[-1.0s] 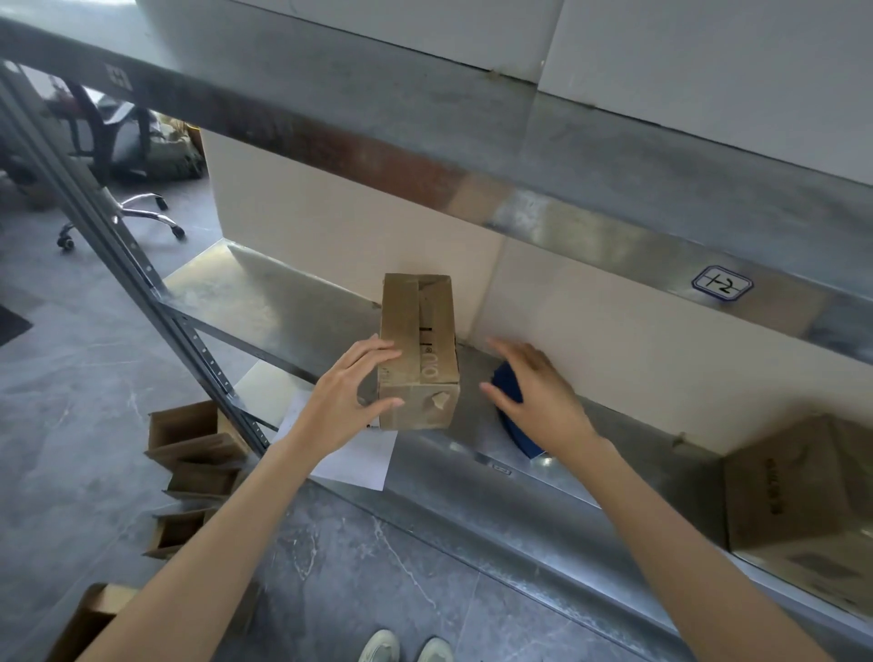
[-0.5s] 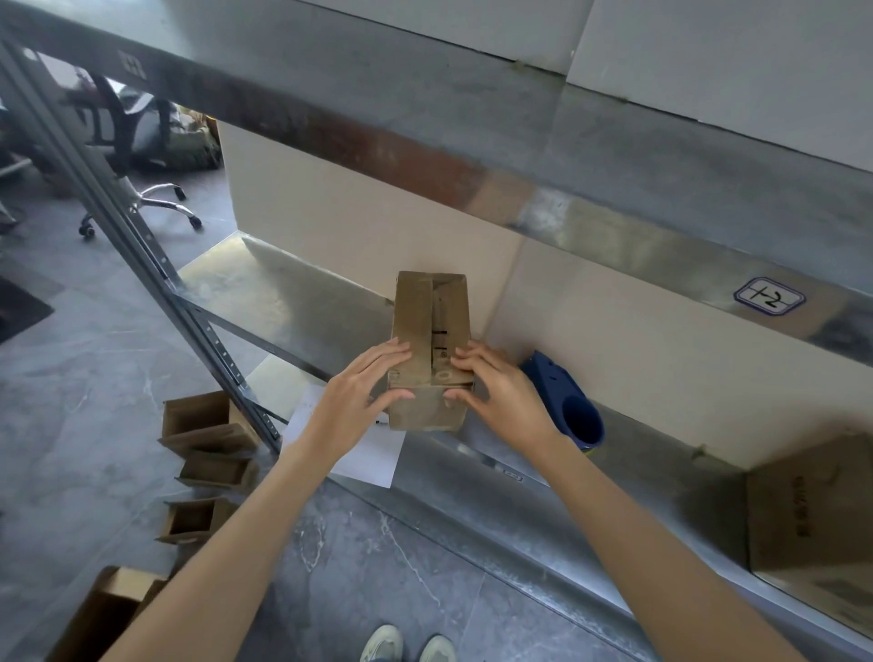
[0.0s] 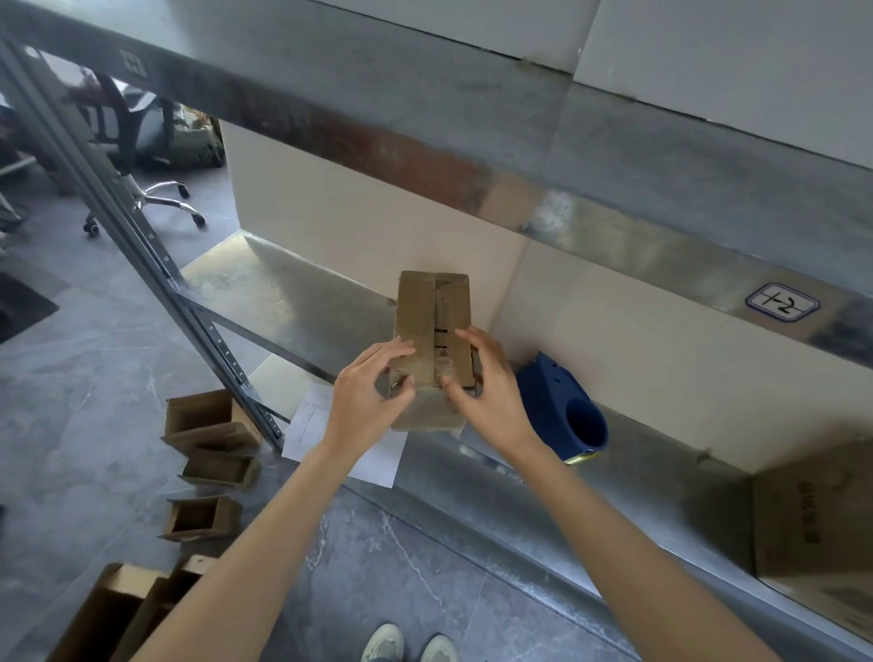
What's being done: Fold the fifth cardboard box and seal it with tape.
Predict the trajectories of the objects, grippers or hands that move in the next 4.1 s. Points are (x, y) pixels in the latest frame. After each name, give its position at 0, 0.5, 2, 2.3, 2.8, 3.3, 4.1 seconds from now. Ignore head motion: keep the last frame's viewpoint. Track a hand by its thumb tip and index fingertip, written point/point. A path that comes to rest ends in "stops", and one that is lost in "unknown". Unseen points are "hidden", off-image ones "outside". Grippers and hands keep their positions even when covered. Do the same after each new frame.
small brown cardboard box with white label: (432, 351) (432, 352) (431, 350) (428, 351) (413, 354) (410, 368) (420, 347)
left hand: (409, 379)/(414, 351) (392, 372)/(412, 353) (406, 370)/(402, 348) (415, 394)/(397, 348) (395, 390)/(351, 332) (376, 380)/(353, 313) (416, 329)/(409, 282)
right hand: (444, 375)/(458, 332) (469, 368)/(465, 333) (449, 369)/(458, 338) (443, 412)/(450, 350) (381, 406)/(405, 375) (440, 360)/(456, 316) (450, 333)/(461, 310)

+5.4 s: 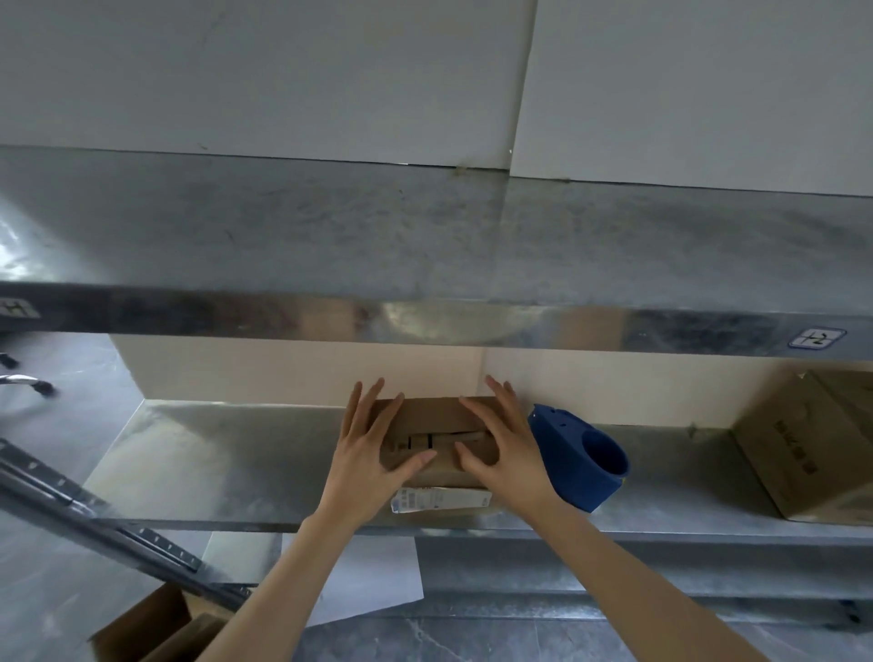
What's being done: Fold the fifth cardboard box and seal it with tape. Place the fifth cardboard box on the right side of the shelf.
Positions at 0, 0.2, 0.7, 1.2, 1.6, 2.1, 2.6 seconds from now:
small brown cardboard box with white label: (436, 452) (437, 453) (436, 452) (436, 458) (457, 425) (676, 413) (780, 451)
left hand: (432, 448)/(402, 397) (433, 445)/(403, 400) (430, 450)/(400, 396) (405, 484)/(369, 417) (420, 454)/(383, 379) (582, 433)/(557, 350) (690, 460)/(637, 392)
right hand: (456, 442)/(457, 398) (458, 441)/(460, 401) (453, 441)/(459, 401) (466, 477)/(501, 414) (490, 452)/(527, 388) (723, 451)/(757, 389) (812, 471)/(842, 419)

